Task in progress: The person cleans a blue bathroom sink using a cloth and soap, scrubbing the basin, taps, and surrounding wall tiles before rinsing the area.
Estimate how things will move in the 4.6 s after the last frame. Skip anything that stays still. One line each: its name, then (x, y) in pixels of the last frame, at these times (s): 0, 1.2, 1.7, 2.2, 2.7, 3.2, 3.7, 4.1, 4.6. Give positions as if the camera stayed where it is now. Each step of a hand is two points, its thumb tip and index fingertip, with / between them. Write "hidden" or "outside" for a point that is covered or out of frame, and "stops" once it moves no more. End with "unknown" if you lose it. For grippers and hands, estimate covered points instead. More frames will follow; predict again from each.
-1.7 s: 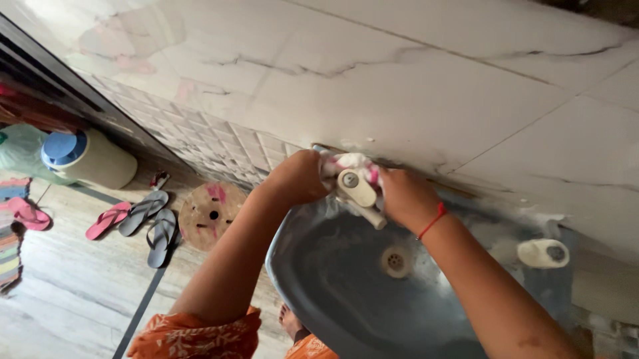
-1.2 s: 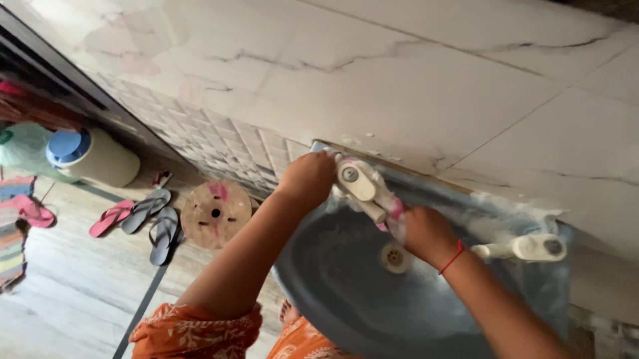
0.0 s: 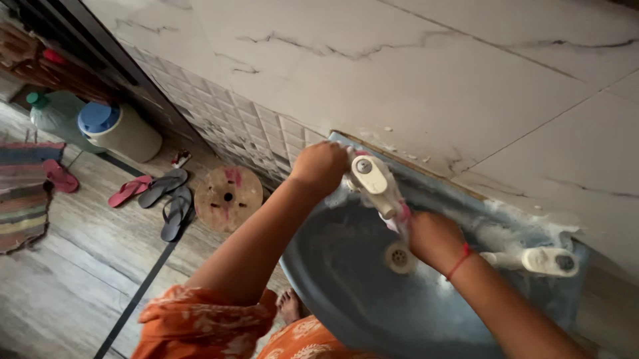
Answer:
soapy pink and white cloth: (393, 199) (338, 195) (387, 214) (342, 170) (366, 158) (345, 155) (347, 153) (384, 173) (390, 249)
left hand: (338, 165)/(339, 165) (321, 236)/(320, 231) (338, 170)/(336, 172) (326, 207)/(320, 209) (321, 195)/(321, 198) (343, 188)/(320, 161) (328, 177)/(334, 158) (339, 166)/(355, 138) (325, 236)/(330, 218)
right hand: (408, 226)/(413, 232) (376, 194)/(382, 200) (398, 252)/(397, 241) (392, 204)/(389, 194) (396, 201)/(403, 207) (381, 190)/(389, 189) (371, 174)/(365, 162) (398, 210)/(398, 207) (401, 250)/(406, 235)

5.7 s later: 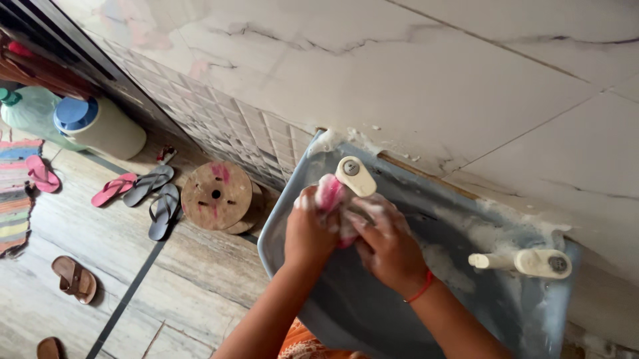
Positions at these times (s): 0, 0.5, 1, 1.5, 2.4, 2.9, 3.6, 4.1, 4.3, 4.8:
soapy pink and white cloth: (334, 204) (320, 175) (348, 247) (322, 191) (332, 185) (329, 202) (332, 242) (297, 212) (284, 275) (325, 206)
left hand: (332, 209)/(319, 184) (314, 168)/(296, 155) (346, 250)/(342, 243) (304, 195)/(296, 147) (310, 170)/(302, 136) (305, 180)/(302, 143) (295, 181)/(298, 144) (306, 165)/(306, 138) (316, 170)/(313, 143) (313, 155)/(310, 134)
right hand: (358, 235)/(348, 213) (343, 254)/(362, 210) (345, 259)/(349, 222) (321, 209)/(319, 198) (334, 203)/(332, 197) (329, 213)/(328, 196) (333, 248)/(332, 226) (293, 221)/(302, 202) (274, 283)/(266, 261) (324, 218)/(320, 205)

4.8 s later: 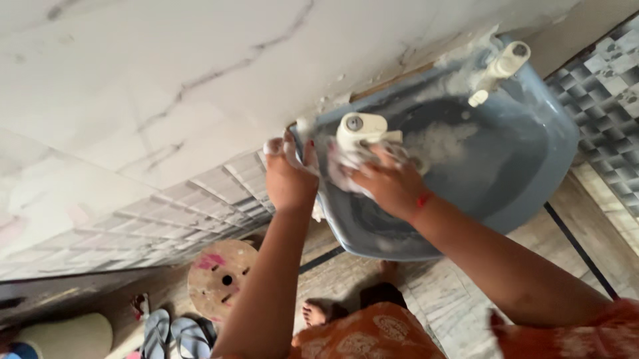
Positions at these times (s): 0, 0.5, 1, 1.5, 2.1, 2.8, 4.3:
soapy pink and white cloth: (351, 168) (354, 136) (345, 120) (345, 123) (345, 104) (381, 141) (413, 164)
left hand: (308, 142)/(289, 130) (305, 140)/(283, 127) (322, 170)/(312, 141) (330, 167)/(320, 143) (324, 146)/(322, 131) (332, 163)/(326, 137) (328, 185)/(298, 157)
right hand: (360, 176)/(347, 171) (340, 146)/(344, 121) (322, 141)/(317, 121) (320, 137)/(315, 120) (337, 110)/(340, 88) (366, 146)/(363, 134) (409, 158)/(407, 153)

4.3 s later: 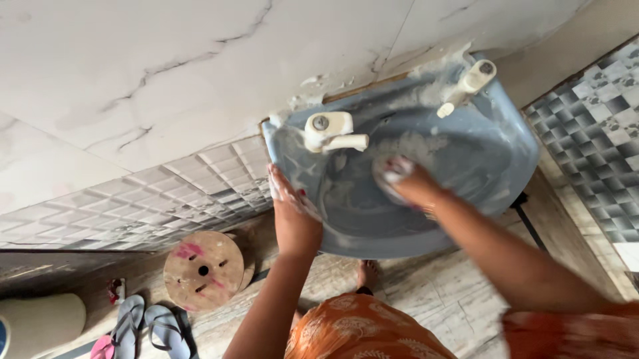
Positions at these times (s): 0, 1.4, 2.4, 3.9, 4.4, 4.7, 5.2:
soapy pink and white cloth: (393, 177) (413, 237) (302, 209) (365, 223) (489, 157) (465, 129) (399, 191)
left hand: (299, 190)/(271, 161) (285, 181)/(265, 161) (230, 212)/(268, 175) (302, 204)/(285, 174) (309, 207)/(292, 176) (308, 211)/(296, 174) (310, 202)/(308, 167)
right hand: (389, 171)/(389, 165) (402, 247)/(393, 239) (287, 205)/(281, 198) (377, 237)/(375, 232) (472, 174)/(468, 177) (451, 153)/(441, 142) (395, 217)/(371, 209)

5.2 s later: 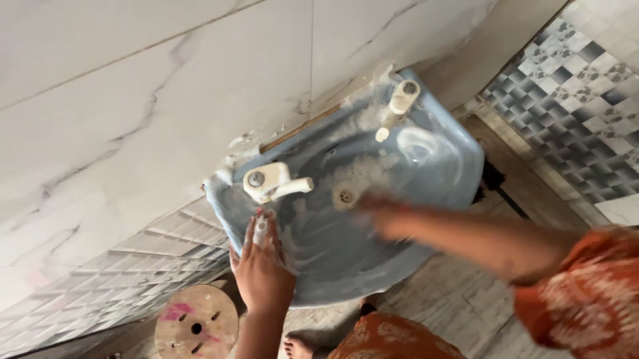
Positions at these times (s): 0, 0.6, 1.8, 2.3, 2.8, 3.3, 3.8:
soapy pink and white cloth: (369, 207) (296, 212) (340, 179) (349, 170) (340, 179) (332, 179) (351, 174)
left hand: (274, 244)/(267, 208) (274, 234)/(239, 196) (247, 214)/(229, 184) (249, 218)/(246, 191) (248, 219)/(245, 192) (242, 219)/(242, 191) (243, 216)/(242, 191)
right hand: (370, 235)/(345, 230) (311, 225)/(297, 204) (325, 191)/(330, 171) (344, 166)/(351, 154) (331, 170)/(330, 165) (337, 173)/(338, 166) (333, 174)/(334, 172)

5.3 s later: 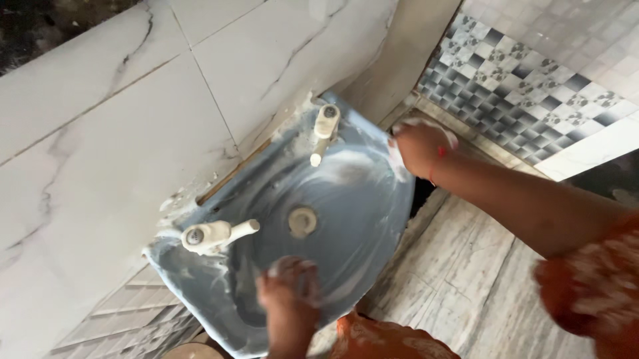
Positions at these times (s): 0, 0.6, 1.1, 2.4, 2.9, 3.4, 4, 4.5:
soapy pink and white cloth: (401, 155) (417, 168) (417, 170) (455, 147) (387, 132) (405, 128) (360, 69) (238, 194)
left hand: (304, 274)/(302, 266) (372, 258)/(365, 255) (376, 257)/(368, 258) (382, 150)/(369, 171) (278, 218)/(269, 246) (228, 199)/(235, 221) (184, 212)/(216, 221) (203, 258)/(197, 238)
right hand: (390, 147)/(396, 141) (410, 159)/(416, 158) (411, 169)/(415, 168) (450, 146)/(449, 127) (379, 132)/(375, 124) (395, 129)/(393, 126) (355, 68)/(359, 48) (234, 194)/(224, 191)

